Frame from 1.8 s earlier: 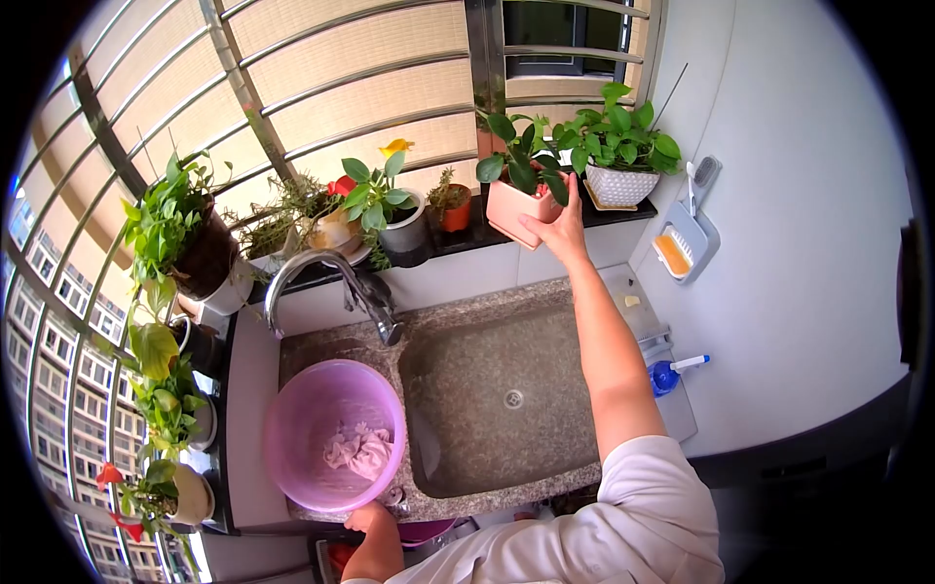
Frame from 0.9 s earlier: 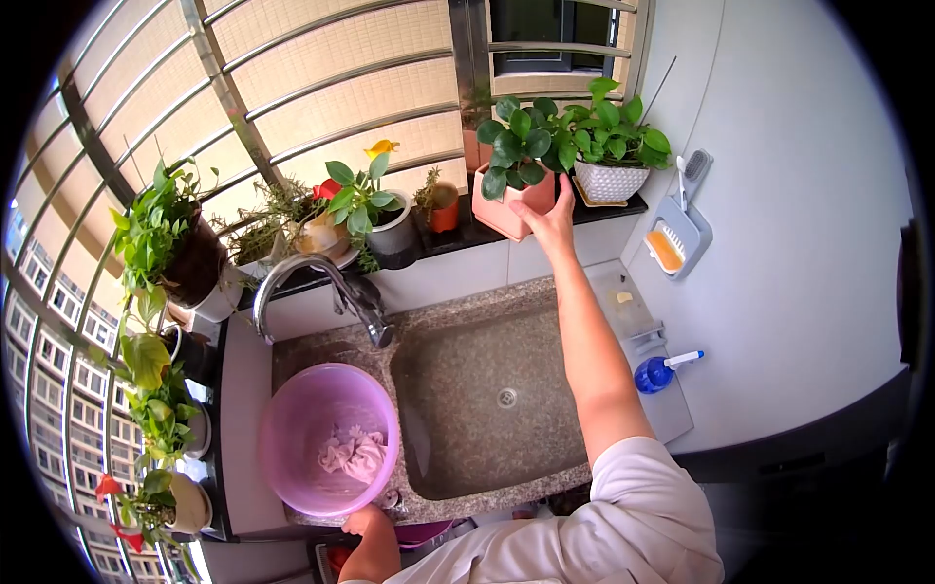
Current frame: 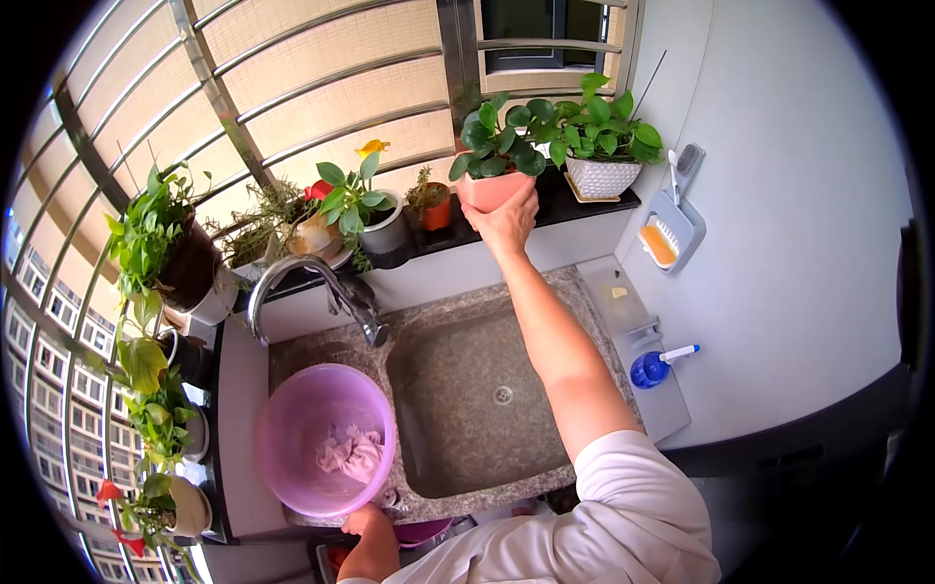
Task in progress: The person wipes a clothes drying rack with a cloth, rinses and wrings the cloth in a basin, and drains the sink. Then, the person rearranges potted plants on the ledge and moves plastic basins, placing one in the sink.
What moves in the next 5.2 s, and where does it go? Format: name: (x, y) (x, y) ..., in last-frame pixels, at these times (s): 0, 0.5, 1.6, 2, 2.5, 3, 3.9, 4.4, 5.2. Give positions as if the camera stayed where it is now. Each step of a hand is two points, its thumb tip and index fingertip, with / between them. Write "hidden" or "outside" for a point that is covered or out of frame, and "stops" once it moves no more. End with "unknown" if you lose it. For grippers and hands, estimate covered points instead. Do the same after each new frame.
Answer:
flowering plant in gray pot: (381, 228) (381, 228) (376, 226) (386, 209) stops
right hand: (470, 206)/(536, 176) (470, 206)/(533, 174) (366, 268)/(407, 221) (383, 239)/(410, 216) (387, 238)/(406, 222) (435, 228)/(448, 213) (391, 240)/(430, 210) (559, 195)/(592, 182) (570, 187)/(631, 192)

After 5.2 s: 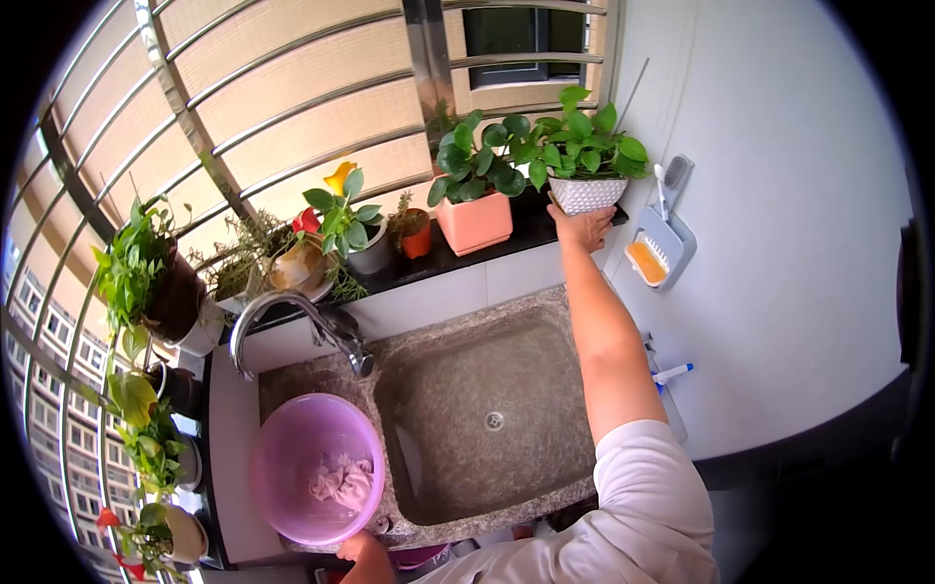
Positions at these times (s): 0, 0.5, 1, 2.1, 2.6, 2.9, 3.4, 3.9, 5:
right hand: (553, 208)/(617, 209) (565, 211)/(623, 206) (569, 217)/(623, 204) (577, 222)/(594, 198) (589, 220)/(608, 202) (599, 219)/(610, 201) (549, 197)/(625, 208) (552, 199)/(621, 209) (562, 210)/(618, 197)

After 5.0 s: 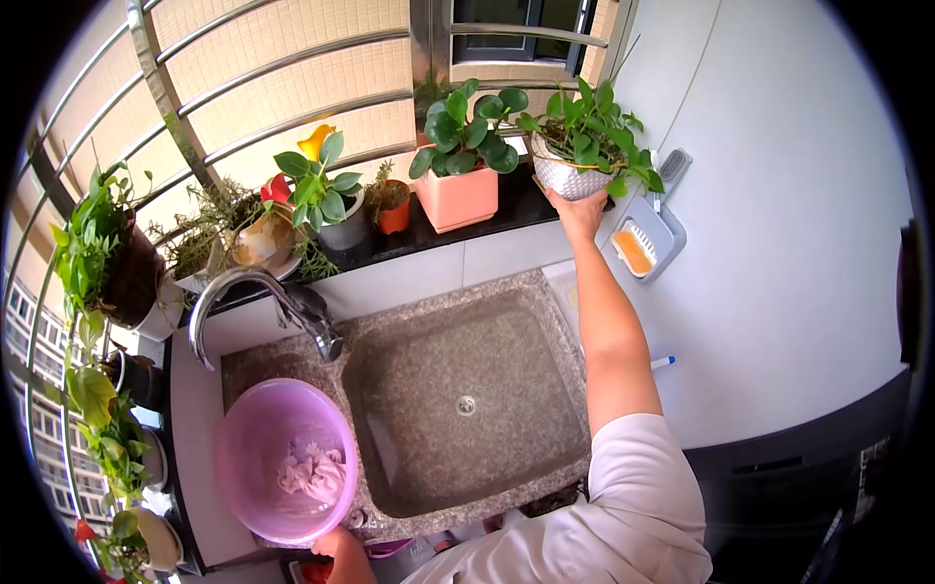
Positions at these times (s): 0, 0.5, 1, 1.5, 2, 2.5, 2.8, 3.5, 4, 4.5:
plant in square pink pot: (457, 193) (457, 193) (457, 193) (457, 193) (457, 193) (457, 193) (460, 180) (478, 190) (494, 178) (497, 182)
right hand: (551, 192)/(609, 183) (549, 192)/(612, 176) (539, 255)/(565, 243) (525, 314)/(536, 302) (539, 323)/(547, 313) (442, 227)/(524, 185) (430, 203)/(508, 170) (451, 211)/(523, 175) (464, 200)/(534, 169) (391, 228)/(409, 197)

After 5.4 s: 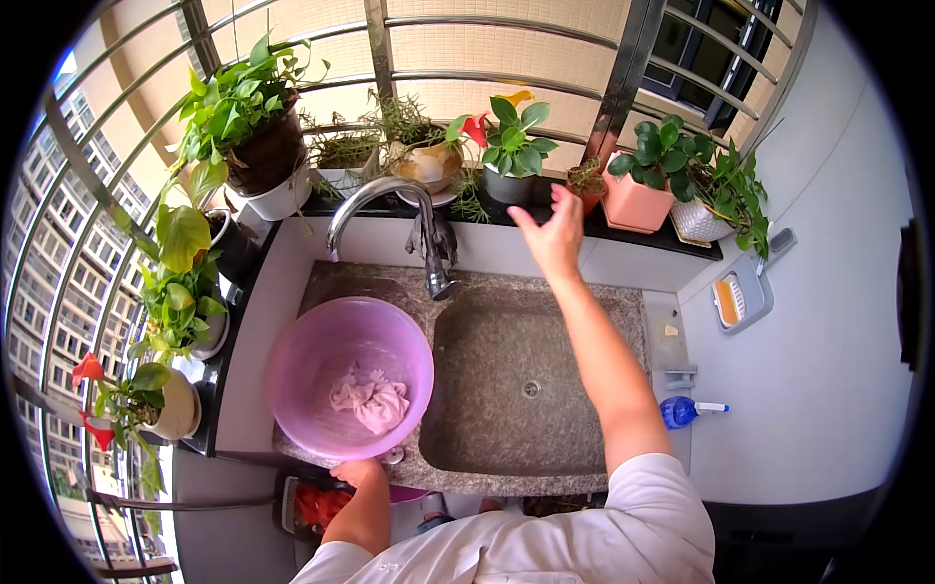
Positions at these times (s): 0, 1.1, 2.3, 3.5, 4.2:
flowering plant in gray pot: (510, 174) (530, 160) hidden hidden hidden
left hand: (351, 451)/(340, 469) (349, 451)/(339, 469) (356, 447)/(340, 468) (348, 443)/(339, 467) (402, 550)/(407, 546)
right hand: (515, 211)/(556, 188) (507, 172)/(549, 159) (535, 408)/(538, 396) (519, 431)/(525, 420) (493, 464)/(501, 451)

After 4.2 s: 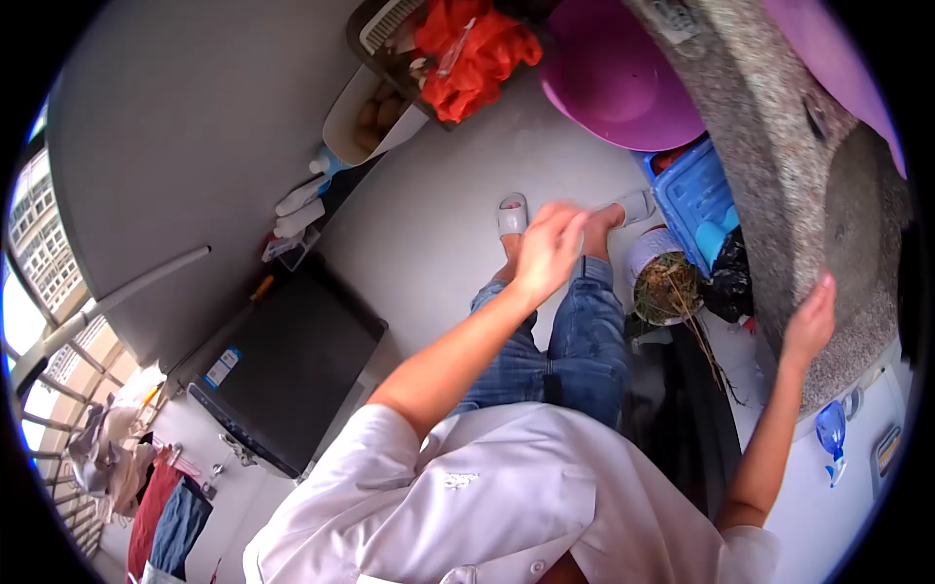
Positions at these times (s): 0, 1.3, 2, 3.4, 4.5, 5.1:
bright pink tub with handles: (621, 76) (628, 70) (651, 77) (481, 215) (427, 261) (389, 275)
left hand: (581, 217)/(585, 214) (592, 106)/(581, 101) (628, 106)/(606, 100) (459, 280)/(462, 269) (363, 325)/(379, 313) (314, 349)/(326, 332)
right hand: (822, 281)/(822, 269) (833, 295)/(838, 294) (841, 307)/(848, 302) (689, 292)/(698, 284) (476, 278)/(485, 270) (450, 274)/(448, 270)

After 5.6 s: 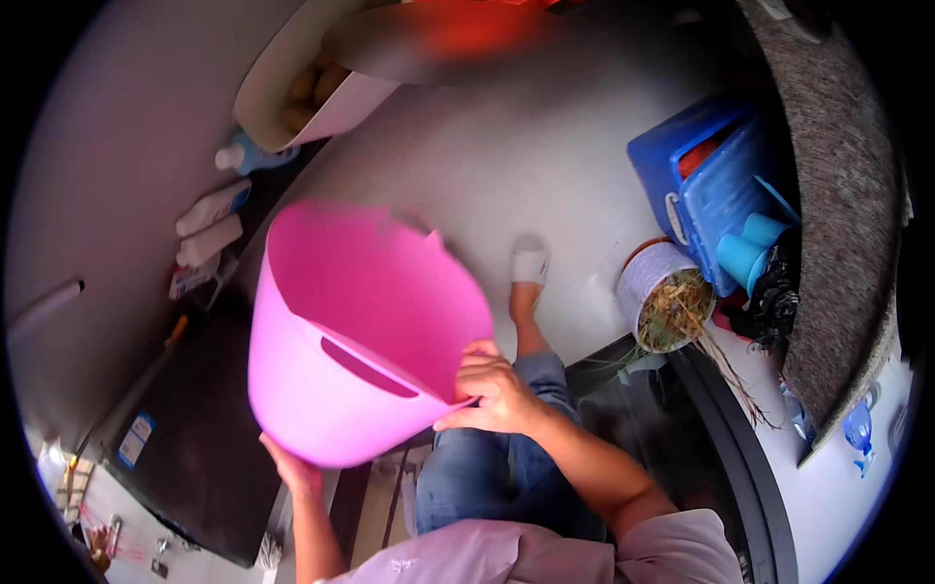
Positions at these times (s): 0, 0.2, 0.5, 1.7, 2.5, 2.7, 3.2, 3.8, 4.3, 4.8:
bright pink tub with handles: (365, 336) (401, 315) (406, 309) (313, 344) (317, 361) (313, 364) (335, 359) (388, 372) stops
left hand: (260, 435)/(278, 408) (296, 415)/(314, 404) (284, 417)/(305, 384) (346, 423)/(350, 409) (354, 425)/(356, 413) (356, 428)/(356, 415) (372, 401)/(384, 395) (427, 235)/(423, 217) unknown
right hand: (443, 428)/(452, 401) (434, 449)/(448, 440) (423, 441)/(435, 440) (623, 415)/(632, 405) (622, 411)/(628, 403) (620, 411)/(625, 403) (720, 415)/(730, 394) unknown

